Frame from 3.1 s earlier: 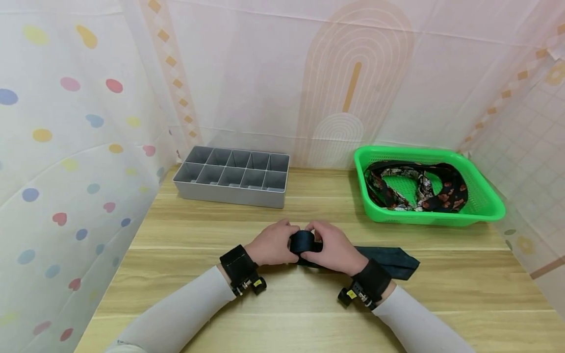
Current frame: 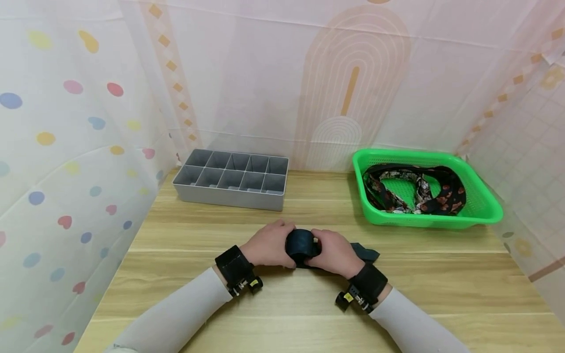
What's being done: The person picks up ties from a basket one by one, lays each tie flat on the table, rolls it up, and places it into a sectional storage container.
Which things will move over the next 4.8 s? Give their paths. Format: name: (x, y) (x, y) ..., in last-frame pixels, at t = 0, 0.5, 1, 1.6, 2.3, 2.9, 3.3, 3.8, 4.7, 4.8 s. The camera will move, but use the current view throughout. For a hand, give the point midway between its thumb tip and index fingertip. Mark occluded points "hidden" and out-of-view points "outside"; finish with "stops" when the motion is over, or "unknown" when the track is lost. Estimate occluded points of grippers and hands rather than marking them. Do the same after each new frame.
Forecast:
left hand: (284, 249) (282, 250) (282, 238) (287, 248) (285, 248) (284, 248) (282, 243) (281, 240) (279, 244) (279, 244)
right hand: (293, 252) (288, 242) (293, 244) (291, 251) (292, 249) (290, 245) (295, 239) (293, 246) stops

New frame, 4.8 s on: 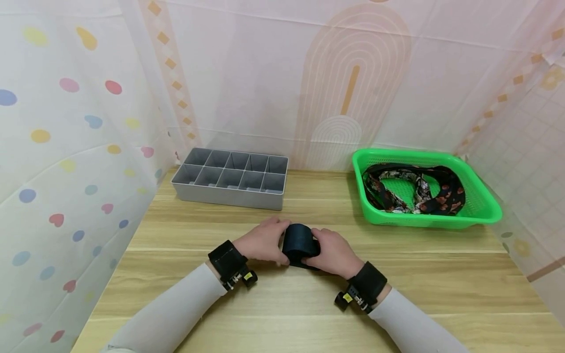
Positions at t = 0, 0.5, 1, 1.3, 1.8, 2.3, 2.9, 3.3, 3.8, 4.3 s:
left hand: (279, 244) (281, 243) (280, 245) (281, 242) (288, 246) (282, 249) (281, 249) (282, 243) (289, 242) (290, 227)

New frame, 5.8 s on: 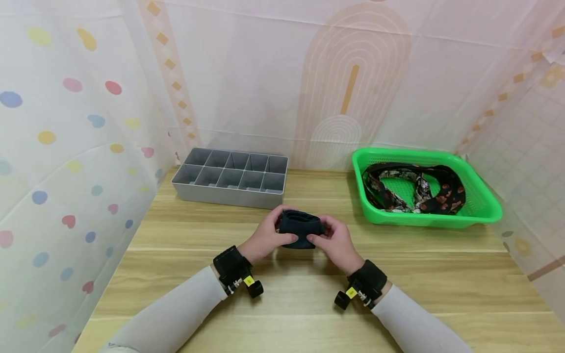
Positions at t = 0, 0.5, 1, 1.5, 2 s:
dark teal tie: (300, 228) (301, 222) (284, 159) (277, 159) (277, 161)
left hand: (285, 222) (279, 209) (263, 151) (261, 155) (259, 158)

